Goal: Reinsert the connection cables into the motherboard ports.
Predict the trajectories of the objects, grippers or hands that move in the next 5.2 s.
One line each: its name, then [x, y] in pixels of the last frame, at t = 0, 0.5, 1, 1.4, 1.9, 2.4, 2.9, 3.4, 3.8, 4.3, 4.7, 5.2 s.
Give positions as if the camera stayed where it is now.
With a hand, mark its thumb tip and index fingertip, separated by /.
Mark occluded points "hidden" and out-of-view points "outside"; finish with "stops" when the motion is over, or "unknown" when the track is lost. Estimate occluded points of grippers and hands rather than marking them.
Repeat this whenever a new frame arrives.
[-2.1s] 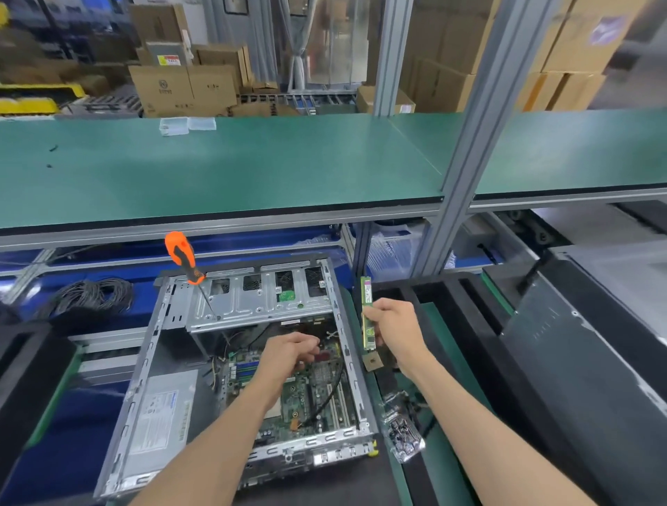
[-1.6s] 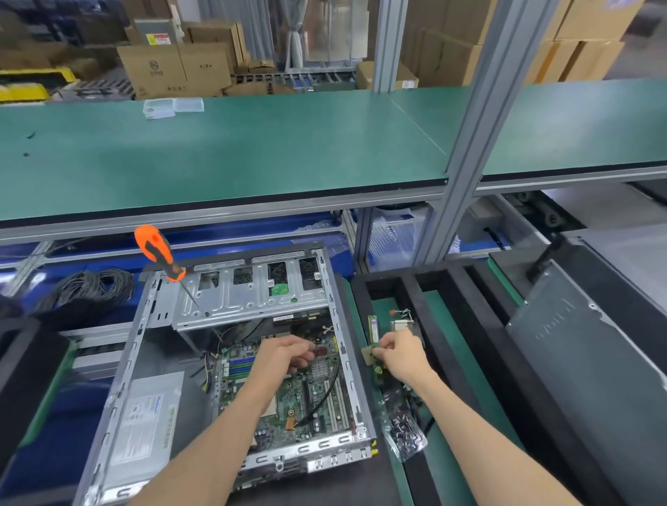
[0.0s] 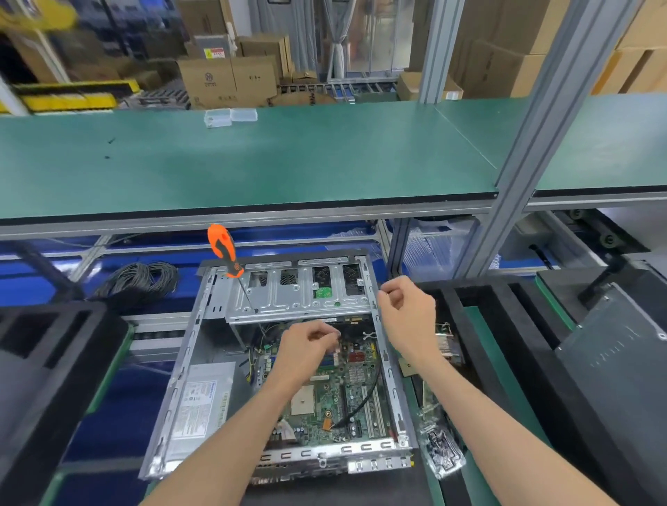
orange-handled screwdriver: [231, 263] [231, 263] [241, 269] [239, 259] [235, 259] [233, 255] [241, 270] [242, 272] [241, 281] stops
left hand: [336, 337]/[342, 337] [263, 322]/[265, 334] [245, 305]/[253, 300] [252, 300]/[259, 303] stops
right hand: [381, 291]/[381, 293] [241, 264]/[239, 233] [208, 237]/[228, 230] [233, 250]/[218, 247] [232, 257]/[222, 251] [210, 249]/[224, 242] [205, 241]/[226, 239] [202, 242]/[223, 240] [217, 255]/[218, 248] [232, 255]/[224, 263] [231, 249]/[225, 259] [230, 250]/[223, 255]

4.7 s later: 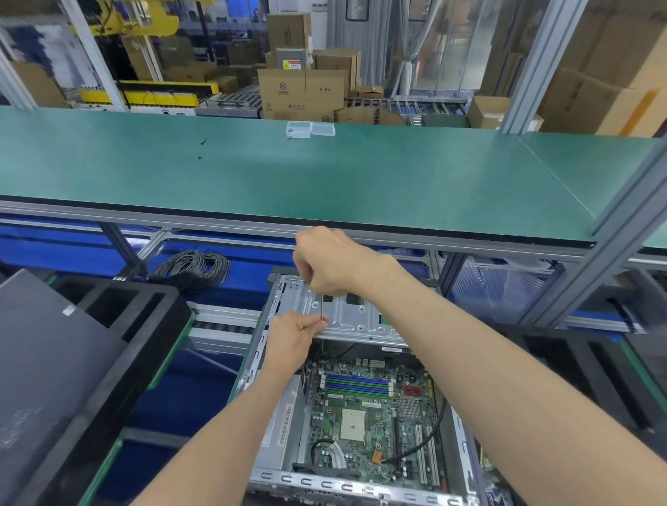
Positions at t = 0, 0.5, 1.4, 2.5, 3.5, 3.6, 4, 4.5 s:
orange-handled screwdriver: [321, 299] [322, 301] [322, 302] [322, 275] [329, 253] [332, 248] [333, 250] [326, 251]
left hand: [323, 320]/[325, 316] [324, 320]/[325, 316] [324, 320]/[327, 316] [325, 320]/[327, 315] [317, 347]/[320, 347] [315, 352]/[314, 347] [313, 362]/[315, 358] [321, 363]/[321, 364]
right hand: [321, 269]/[315, 277] [320, 270]/[316, 274] [311, 263]/[316, 265] [312, 282]/[321, 274] [328, 287]/[326, 296] [328, 282]/[327, 292] stops

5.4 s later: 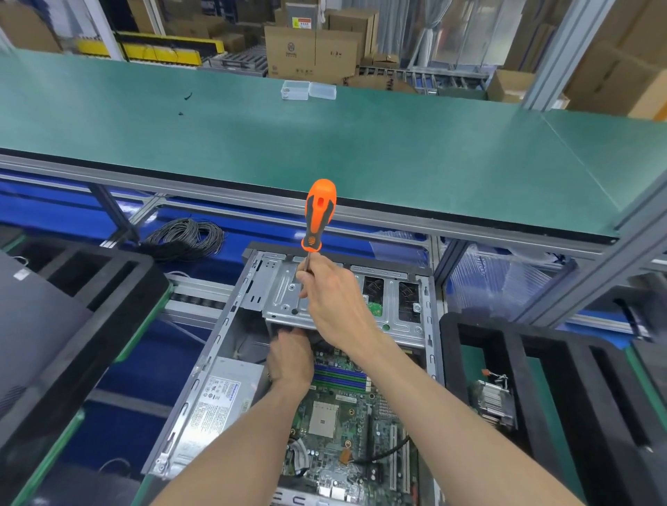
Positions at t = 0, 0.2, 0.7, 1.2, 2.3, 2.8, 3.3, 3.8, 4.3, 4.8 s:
orange-handled screwdriver: [315, 232] [319, 226] [318, 191] [349, 236] [301, 296] [297, 298] [295, 274] [273, 304] [280, 307] [277, 294]
left hand: [293, 342]/[297, 339] [298, 338]/[294, 336] [326, 347]/[328, 365] [283, 319]/[281, 334] [288, 347]/[293, 349] [283, 351]/[281, 360] [295, 352]/[290, 360] [292, 359]/[285, 369] [296, 358]/[293, 360] [297, 357]/[276, 370]
right hand: [303, 268]/[302, 273] [307, 265]/[305, 269] [301, 243]/[299, 248] [326, 286]/[324, 294] [291, 326]/[292, 331] [285, 328]/[290, 336] [239, 264]/[269, 226] [277, 293]/[257, 277] [273, 296]/[279, 296] [266, 296]/[268, 286]

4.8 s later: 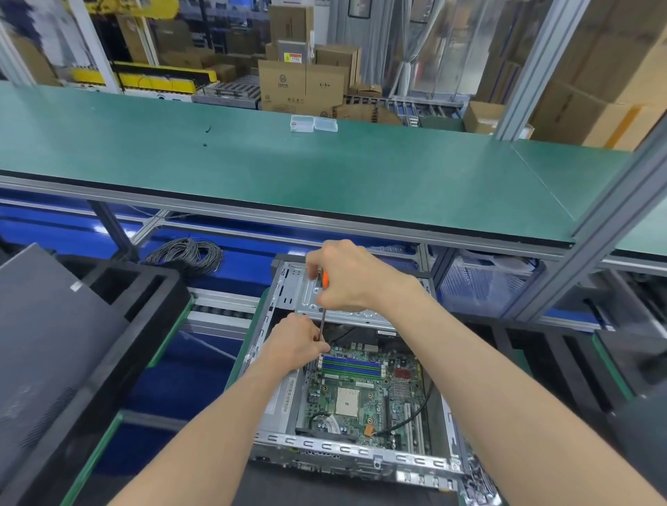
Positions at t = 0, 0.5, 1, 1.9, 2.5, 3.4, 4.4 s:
orange-handled screwdriver: [325, 286] [319, 310] [327, 299] [327, 285] [327, 299] [325, 298] [321, 299]
left hand: [327, 345]/[313, 354] [314, 340]/[315, 351] [319, 338]/[317, 349] [321, 344]/[318, 353] [320, 344]/[312, 355] [323, 342]/[315, 353] [325, 338]/[312, 350]
right hand: [317, 288]/[318, 280] [296, 281]/[314, 277] [302, 268]/[330, 270] [318, 286]/[321, 277] [303, 263]/[330, 266] [303, 267]/[327, 264] [298, 265]/[321, 266]

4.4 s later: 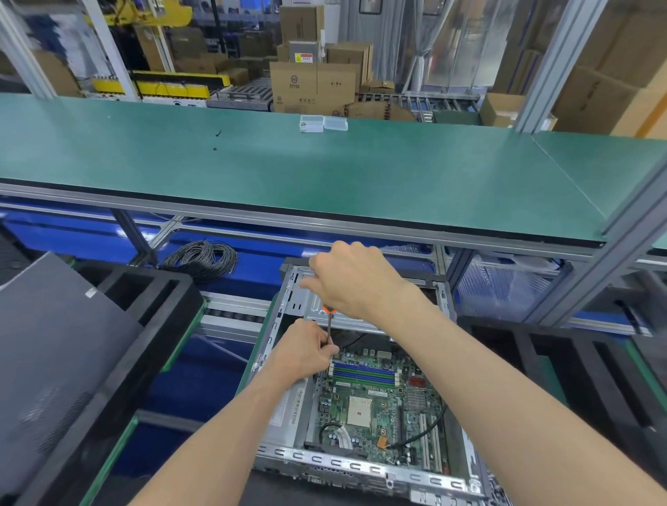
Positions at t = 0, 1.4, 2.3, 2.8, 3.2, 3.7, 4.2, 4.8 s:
orange-handled screwdriver: [328, 308] [331, 311] [334, 308] [331, 320] [328, 292] [338, 295] [387, 277] [410, 273]
left hand: [335, 346]/[321, 358] [339, 344]/[328, 357] [339, 346]/[330, 359] [329, 347]/[324, 358] [331, 345]/[325, 357] [323, 352]/[322, 360] [331, 363]/[339, 351] [364, 374]/[352, 359]
right hand: [303, 273]/[327, 273] [311, 276]/[325, 273] [313, 278]/[330, 272] [307, 283]/[321, 264] [312, 297]/[325, 291] [322, 301]/[339, 317] [370, 277]/[376, 297] [393, 272]/[397, 293]

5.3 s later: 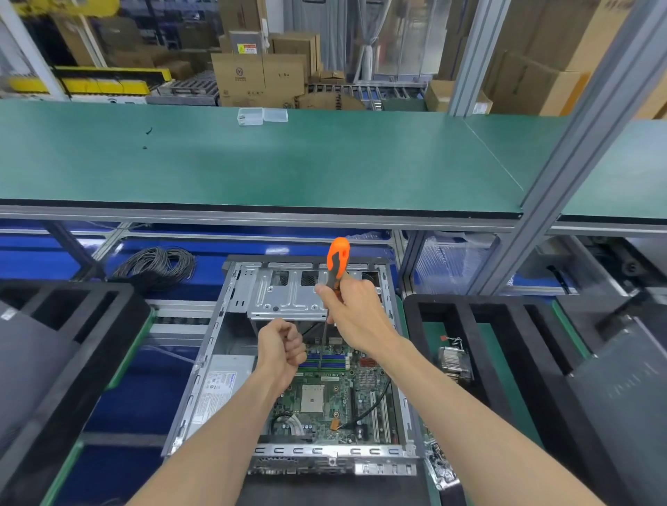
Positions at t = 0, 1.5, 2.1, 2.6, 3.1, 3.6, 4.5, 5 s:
orange-handled screwdriver: [333, 279] [339, 263] [302, 286] [298, 288] [342, 271] [363, 269] [363, 288] [368, 274]
left hand: [291, 332]/[288, 338] [307, 359]/[301, 368] [272, 308]/[255, 335] [274, 327]/[274, 334] [296, 366]/[296, 360] [336, 360]/[325, 362] [313, 372]/[324, 364] [334, 368]/[326, 368]
right hand: [319, 281]/[333, 300] [324, 265]/[332, 283] [288, 289]/[299, 307] [283, 289]/[293, 308] [326, 272]/[334, 291] [348, 269]/[355, 291] [350, 285]/[359, 306] [354, 272]/[363, 295]

